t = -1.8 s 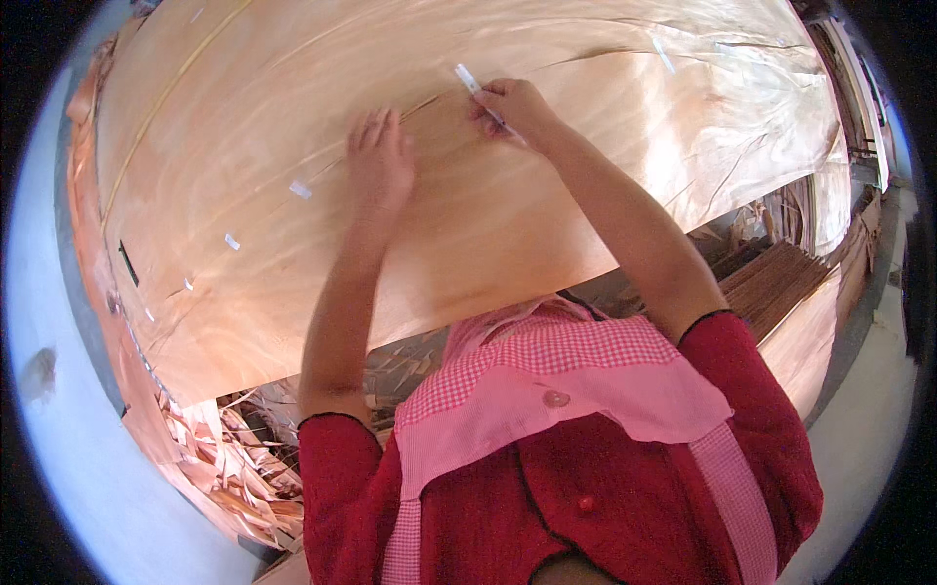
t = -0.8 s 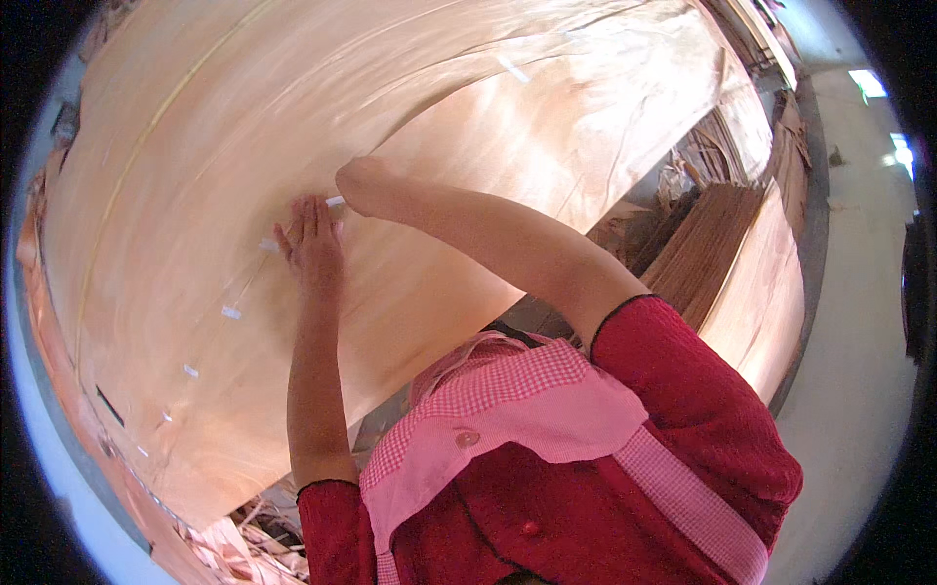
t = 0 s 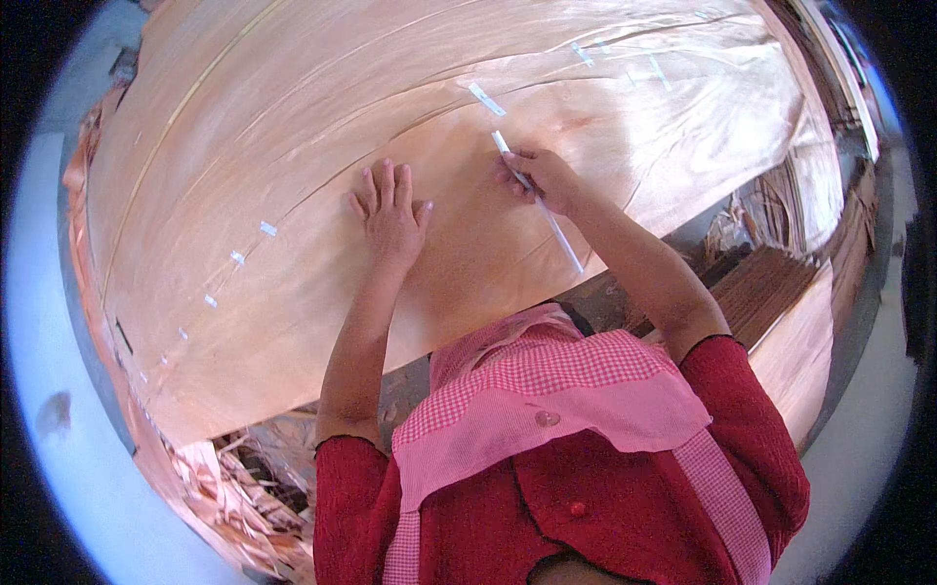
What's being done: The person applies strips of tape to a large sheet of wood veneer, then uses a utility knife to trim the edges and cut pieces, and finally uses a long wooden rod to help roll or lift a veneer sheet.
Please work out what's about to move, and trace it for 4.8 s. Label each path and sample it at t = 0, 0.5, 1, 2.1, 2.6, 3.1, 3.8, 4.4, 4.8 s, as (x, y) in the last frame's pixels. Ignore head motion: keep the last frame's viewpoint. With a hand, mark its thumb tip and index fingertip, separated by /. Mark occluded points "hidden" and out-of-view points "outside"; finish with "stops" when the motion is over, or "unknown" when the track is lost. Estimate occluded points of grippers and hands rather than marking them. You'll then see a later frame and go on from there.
white tape strip: (536, 199) (420, 167) (427, 212) (564, 146) (566, 129) (578, 120) (565, 139) (529, 137) (538, 103)
left hand: (425, 204)/(403, 168) (361, 177)/(344, 157) (366, 182)/(357, 161) (483, 128)/(455, 95) (486, 125)/(454, 93) (482, 127)/(458, 91) (479, 130)/(464, 95) stops
right hand: (502, 154)/(493, 164) (382, 147)/(388, 158) (371, 178)/(379, 187) (503, 121)/(506, 117) (501, 116)/(503, 110) (508, 102)/(510, 96) (534, 86)/(530, 96) (487, 97)/(489, 104) (492, 75)/(493, 82)

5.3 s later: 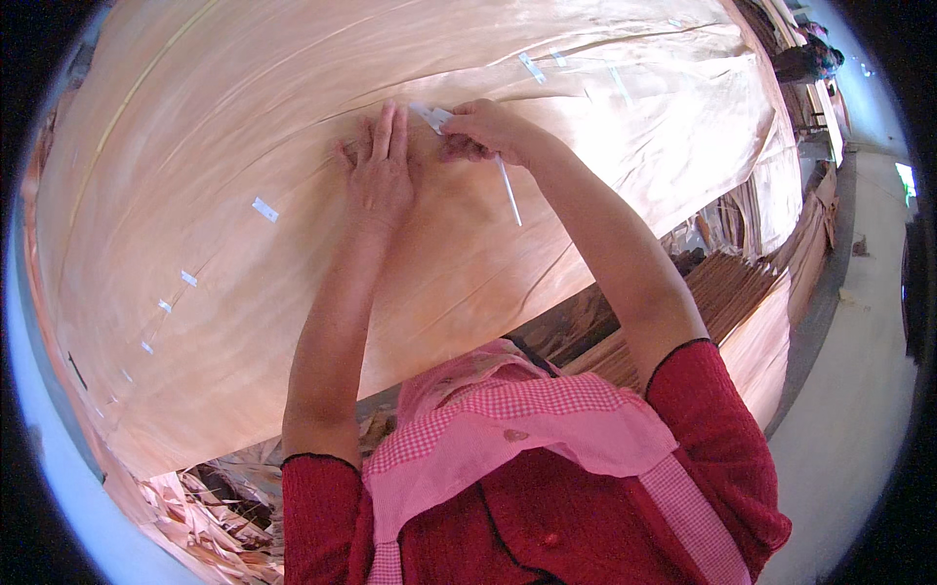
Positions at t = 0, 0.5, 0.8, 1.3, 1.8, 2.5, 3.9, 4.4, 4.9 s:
white tape strip: (498, 161) (497, 199) (524, 173) (383, 124) (388, 120) (253, 201) (546, 108) (527, 118) (577, 94)
left hand: (412, 152)/(405, 115) (417, 150)/(417, 117) (422, 142)/(414, 106) (366, 141)/(351, 108) (372, 138)/(370, 111) (237, 204)/(230, 176) (502, 116)/(481, 70) (530, 135)/(513, 87) (521, 143)/(517, 104)
right hand: (443, 128)/(447, 138) (447, 132)/(458, 139) (483, 122)/(478, 135) (371, 115)/(388, 130) (386, 114)/(396, 123) (241, 189)/(247, 196) (550, 107)/(542, 114) (527, 114)/(525, 127) (572, 104)/(574, 103)

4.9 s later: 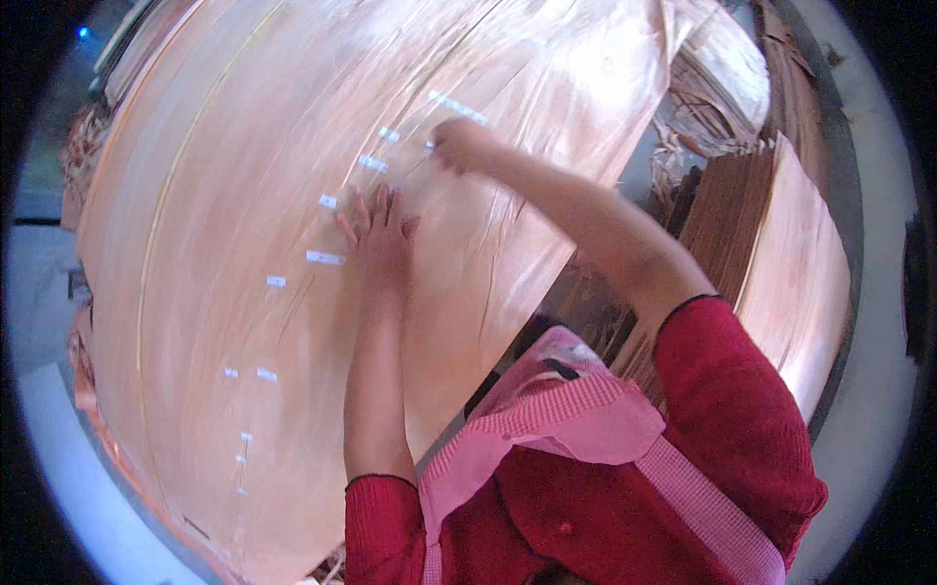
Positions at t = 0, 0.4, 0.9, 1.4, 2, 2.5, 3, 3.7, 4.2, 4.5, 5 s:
large thin wood veneer sheet: (293, 212) (293, 212) (293, 212) (293, 212) (293, 212) (293, 212) (293, 212) (408, 17) (379, 47) (375, 62) (273, 204)
white tape strip: (432, 145) (525, 134) (593, 84) (531, 8) (552, 11) hidden hidden hidden hidden hidden hidden
left hand: (409, 226)/(384, 199) (391, 242)/(354, 218) (533, 91)/(511, 58) (550, 39)/(524, 14) (551, 34)/(527, 10) (558, 38)/(530, 12) (570, 50)/(548, 20) (461, 239)/(430, 203) (468, 231)/(446, 194) (516, 251)/(511, 215) (589, 238)/(579, 206)
right hand: (432, 159)/(437, 153) (528, 138)/(519, 137) (594, 85)/(589, 87) (537, 10)/(538, 18) (550, 8)/(559, 17) (569, 20)/(579, 14) (630, 50)/(648, 37) (636, 51)/(659, 49) (564, 192)/(550, 150) (580, 193)/(567, 152) (614, 250)/(593, 229)

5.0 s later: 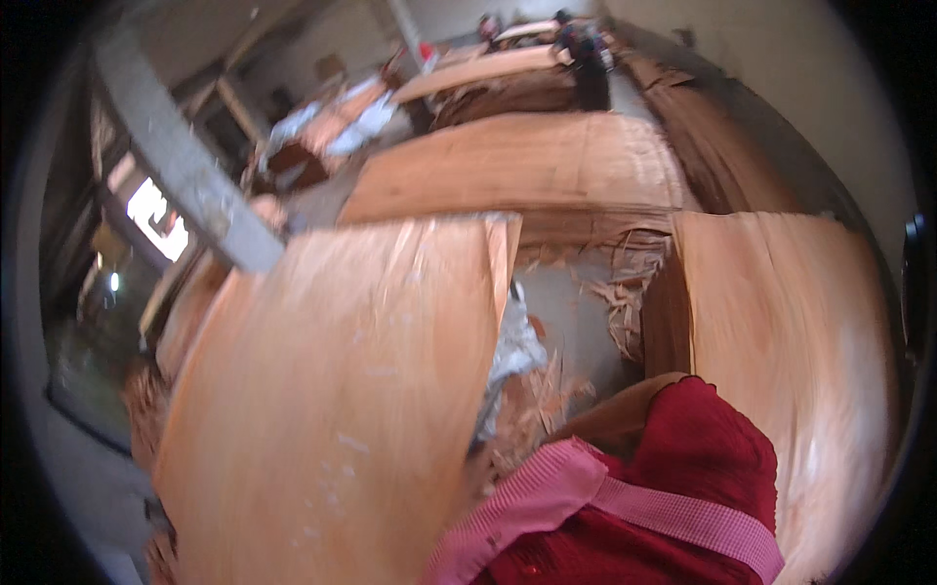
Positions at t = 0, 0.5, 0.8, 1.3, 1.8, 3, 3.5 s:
left hand: (484, 488)/(471, 468) outside outside outside unknown
right hand: (520, 483)/(503, 472) (499, 543)/(490, 540) outside outside unknown

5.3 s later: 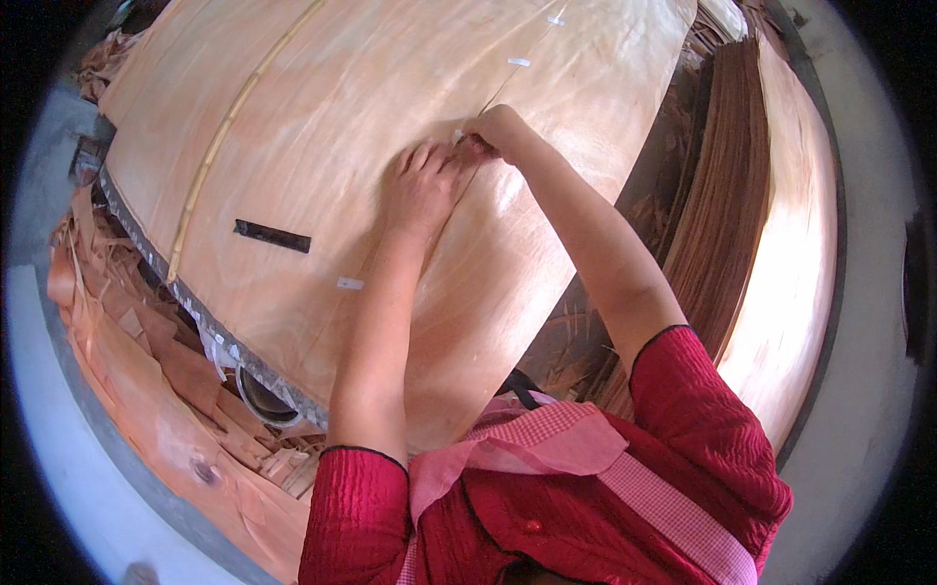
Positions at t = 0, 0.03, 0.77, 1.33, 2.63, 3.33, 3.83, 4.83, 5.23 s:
large thin wood veneer sheet: (425, 51) (425, 51) (425, 51) (425, 51) (425, 51) (157, 66) (299, 80) (235, 185) (347, 328)
flat black utility knife: (272, 235) (272, 235) (272, 235) (272, 235) (212, 263) (141, 121) (267, 206) (190, 261) (463, 505)
long thin bamboo rod: (249, 85) (249, 85) (249, 85) (249, 85) (249, 85) (249, 85) (225, 239) (213, 314) (439, 422)
left hand: (457, 171)/(456, 158) (457, 171)/(455, 159) (434, 163)/(436, 145) (369, 509)/(364, 498) (115, 231)/(111, 213) (125, 162)/(124, 158) (205, 277)/(202, 259) (175, 381)/(176, 355) (266, 388)/(295, 382)
right hand: (463, 129)/(471, 138) (460, 123)/(467, 135) (478, 123)/(490, 136) (404, 382)/(390, 364) (221, 274)/(232, 263) (140, 133)/(151, 142) (263, 213)/(264, 224) (179, 251)/(185, 257) (417, 468)/(429, 443)

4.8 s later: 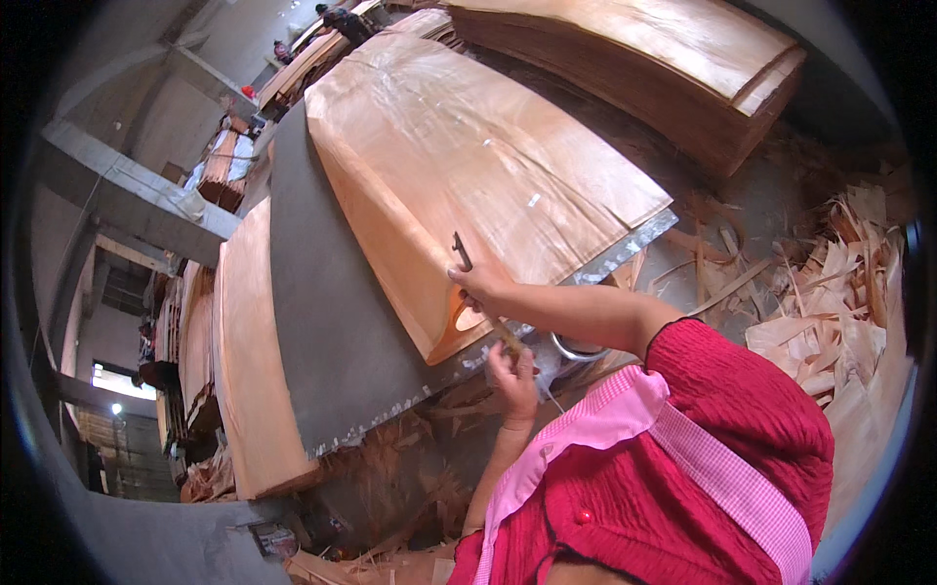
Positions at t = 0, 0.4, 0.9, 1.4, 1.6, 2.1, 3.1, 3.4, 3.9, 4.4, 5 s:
large thin wood veneer sheet: (454, 168) (465, 148) (555, 79) (609, 32) (631, 35) (635, 42) (642, 46) (654, 52) stops
flat black utility knife: (463, 254) (643, 114) (782, 55) (793, 27) (793, 24) (792, 29) (786, 55) (791, 51) (791, 52) (785, 48) (783, 47)
long thin bamboo rod: (505, 336) (654, 210) (799, 139) (816, 89) (815, 79) (811, 78) hidden hidden hidden hidden hidden
left hand: (525, 351)/(508, 343) (573, 279)/(583, 277) (655, 193)/(659, 185) (692, 102)/(683, 106) (710, 82)/(701, 85) (730, 104)/(725, 108) (721, 99)/(716, 105) (728, 107)/(723, 113) (726, 108)/(722, 113) (724, 103)/(720, 108) (713, 102)/(713, 105)
right hand: (450, 270)/(456, 281) (618, 145)/(610, 144) (773, 74)/(768, 76) (789, 41)/(788, 42) (790, 36)/(790, 39) (788, 40)/(785, 40) (783, 64)/(782, 64) (788, 61)/(786, 59) (789, 61)/(788, 62) (782, 58)/(779, 56) (780, 56)/(778, 53)

